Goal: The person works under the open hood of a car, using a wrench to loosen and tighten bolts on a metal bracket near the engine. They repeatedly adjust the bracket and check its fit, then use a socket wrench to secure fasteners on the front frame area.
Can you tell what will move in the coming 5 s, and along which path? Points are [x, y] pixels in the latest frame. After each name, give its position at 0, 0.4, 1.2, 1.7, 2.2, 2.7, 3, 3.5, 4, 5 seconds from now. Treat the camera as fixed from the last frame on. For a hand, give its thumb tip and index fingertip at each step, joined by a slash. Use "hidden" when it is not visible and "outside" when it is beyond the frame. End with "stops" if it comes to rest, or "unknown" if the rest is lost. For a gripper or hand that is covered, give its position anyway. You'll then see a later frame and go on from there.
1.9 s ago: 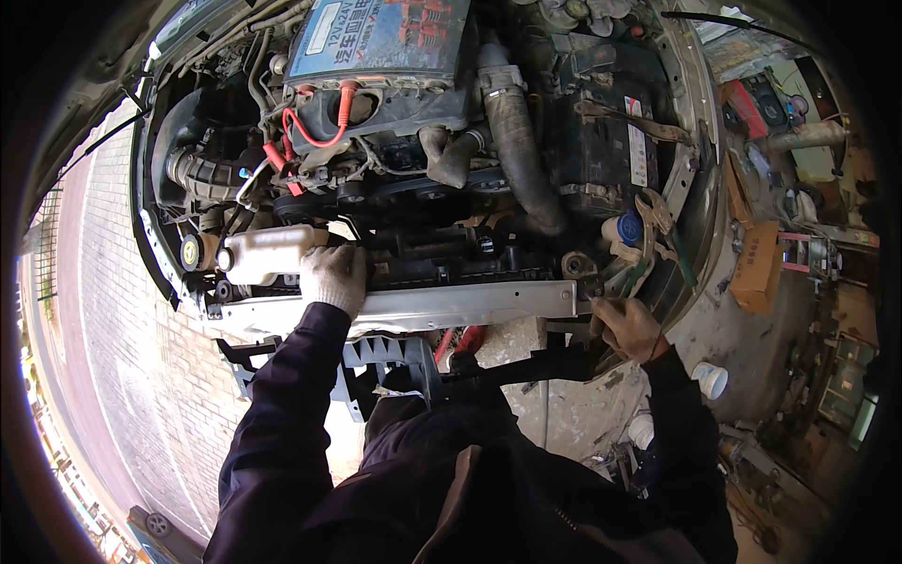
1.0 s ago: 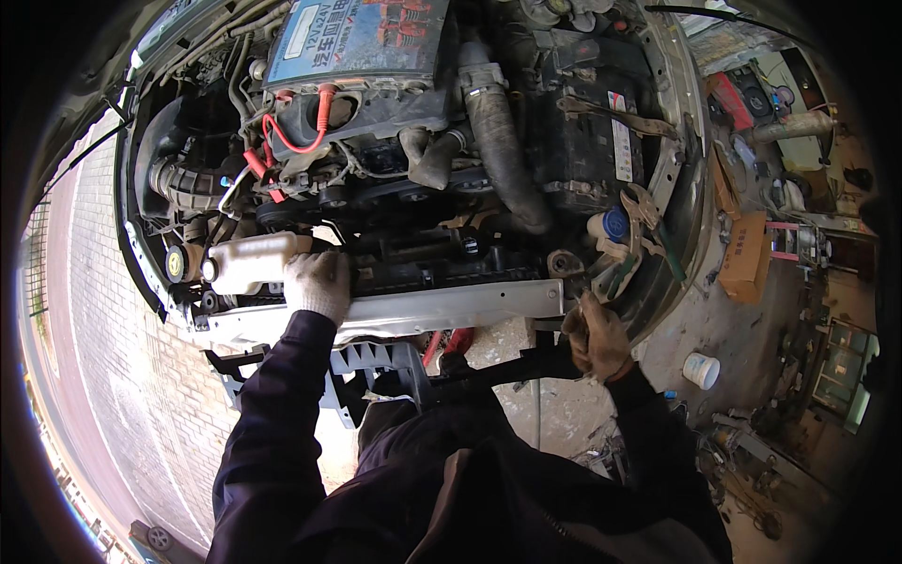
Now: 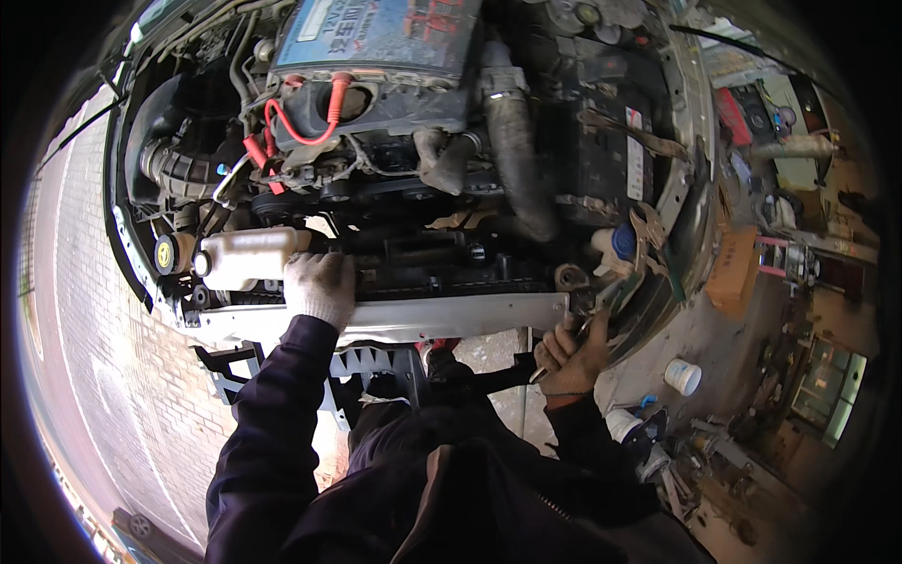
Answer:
metal ratchet socket wrench: [561, 348] [606, 326] [597, 340] [557, 337] [592, 342] [596, 341] [577, 347] [611, 329] [565, 346] [606, 318]
right hand: [598, 304]/[568, 329] [580, 322]/[593, 339] [585, 312]/[579, 349] [603, 312]/[552, 325] [589, 313]/[579, 352] [591, 311]/[576, 345] [595, 311]/[571, 351] [596, 314]/[600, 340] [588, 308]/[559, 347] [595, 314]/[597, 334]

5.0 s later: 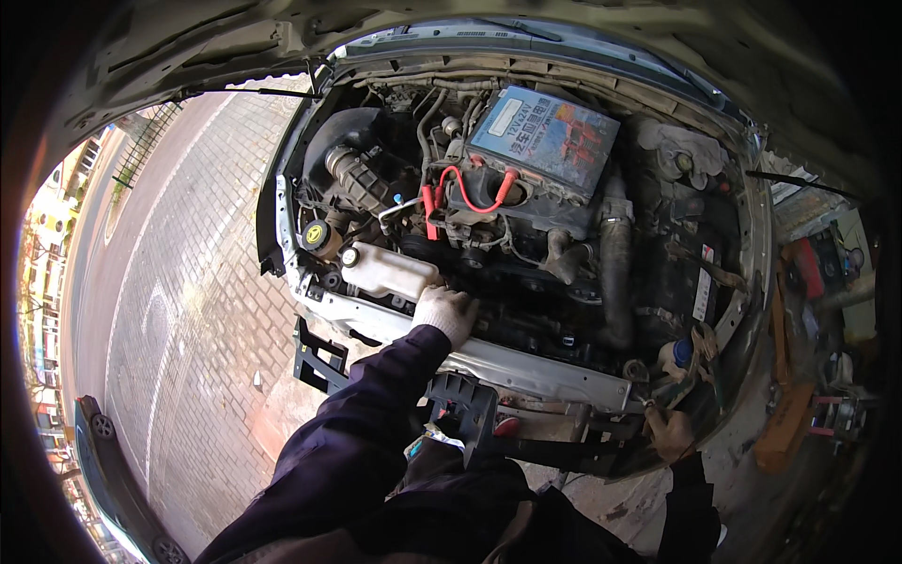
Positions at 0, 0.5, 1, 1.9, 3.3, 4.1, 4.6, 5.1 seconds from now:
metal ratchet socket wrench: [655, 417] [608, 424] [654, 423] [652, 416] [620, 427] [605, 429] [652, 425] [613, 427]
left hand: [476, 302]/[461, 307] [475, 299]/[459, 304] [477, 300]/[462, 307] [478, 297]/[461, 304] [465, 294]/[452, 297] [465, 292]/[453, 299] [463, 293]/[452, 297] [457, 292]/[446, 298]
right hand: [648, 410]/[644, 433] [641, 399]/[605, 420] [634, 405]/[635, 429] [632, 407]/[636, 420] [617, 403]/[613, 425] [615, 395]/[609, 414] [626, 413]/[626, 427] [611, 402]/[606, 426]

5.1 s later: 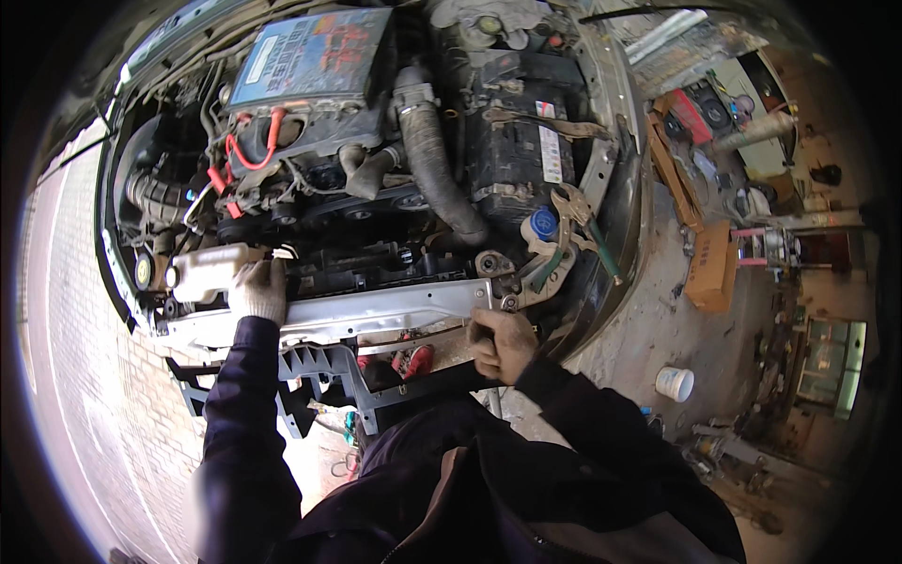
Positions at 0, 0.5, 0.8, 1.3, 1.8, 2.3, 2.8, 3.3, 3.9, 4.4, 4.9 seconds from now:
metal ratchet socket wrench: [492, 337] [495, 331] [490, 330] [498, 334] [526, 323] [477, 336] [520, 330] [503, 335] [494, 338] [517, 336] [428, 360]
right hand: [479, 309]/[482, 339] [482, 300]/[486, 327] [474, 303]/[474, 335] [485, 301]/[489, 330] [488, 315]/[501, 343] [482, 292]/[475, 320] [492, 311]/[501, 340] [494, 304]/[493, 330] [503, 287]/[490, 307] [528, 284]/[507, 305] [404, 362]/[426, 354]

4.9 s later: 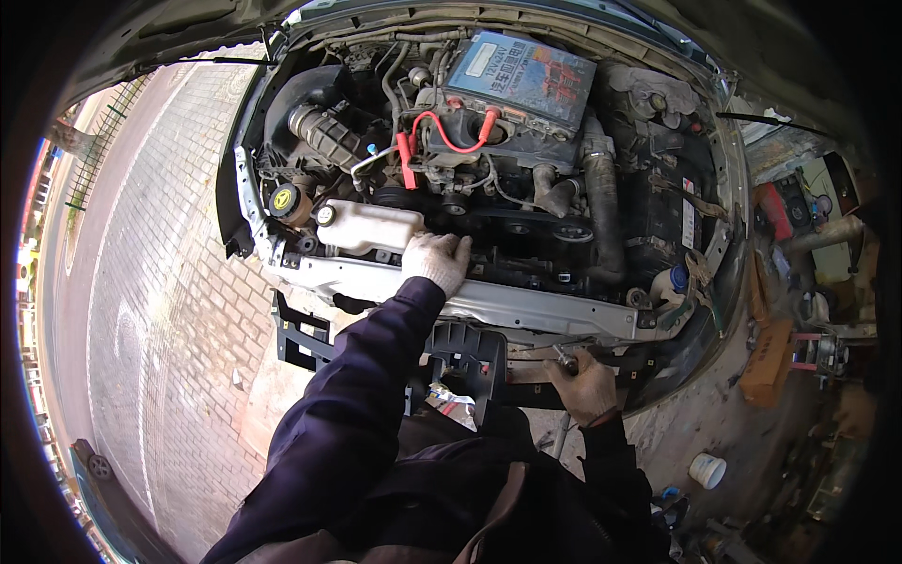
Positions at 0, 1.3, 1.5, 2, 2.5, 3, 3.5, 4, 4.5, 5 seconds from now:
metal ratchet socket wrench: [569, 367] [313, 247] [311, 249] [327, 243] [324, 250] hidden hidden hidden hidden hidden
left hand: [467, 239]/[453, 253] [296, 420]/[299, 422] [298, 417]/[302, 419] [291, 396]/[296, 398] [302, 274]/[298, 257] [326, 259]/[327, 240] [326, 257]/[325, 235] [334, 259]/[327, 227] [335, 270]/[324, 229] [278, 350]/[269, 335]
right hand: [551, 363]/[566, 362] [312, 253]/[318, 246] [312, 250]/[317, 247] [320, 251]/[334, 243] [328, 255]/[326, 243] [326, 257]/[338, 245] [327, 253]/[340, 243] [334, 248]/[345, 233] [337, 241]/[347, 229] [335, 240]/[348, 223]

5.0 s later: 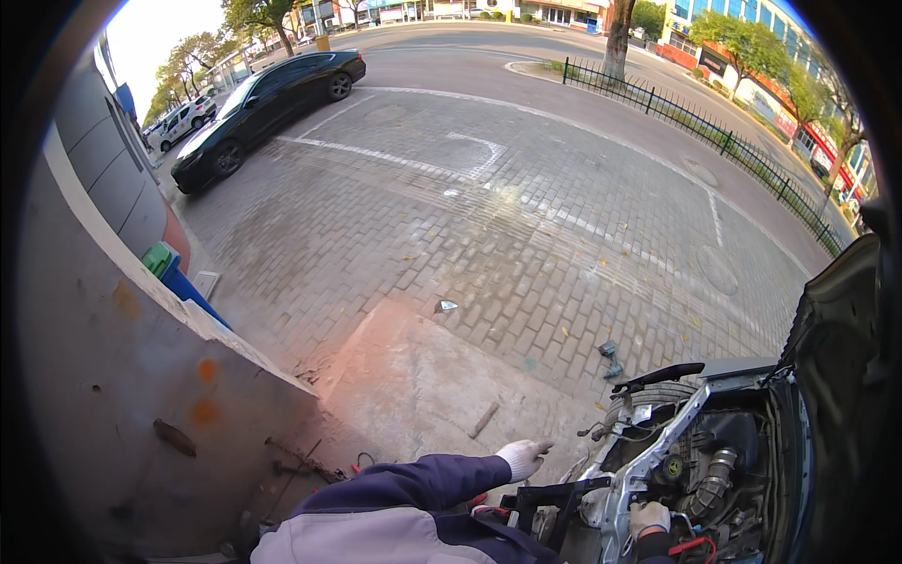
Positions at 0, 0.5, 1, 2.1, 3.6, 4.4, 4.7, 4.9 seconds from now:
left hand: [539, 459]/[550, 444] [436, 470]/[438, 461] [432, 467]/[432, 459] [397, 485]/[392, 477] [380, 453]/[374, 454] [388, 457]/[385, 454] [398, 462]/[394, 459] [398, 462]/[395, 458]
right hand: [634, 508]/[645, 513] [637, 508]/[648, 513] [639, 502]/[649, 511] [636, 496]/[647, 504] [654, 508]/[654, 503] [646, 506]/[651, 503] [647, 503]/[652, 498] [639, 498]/[651, 505]

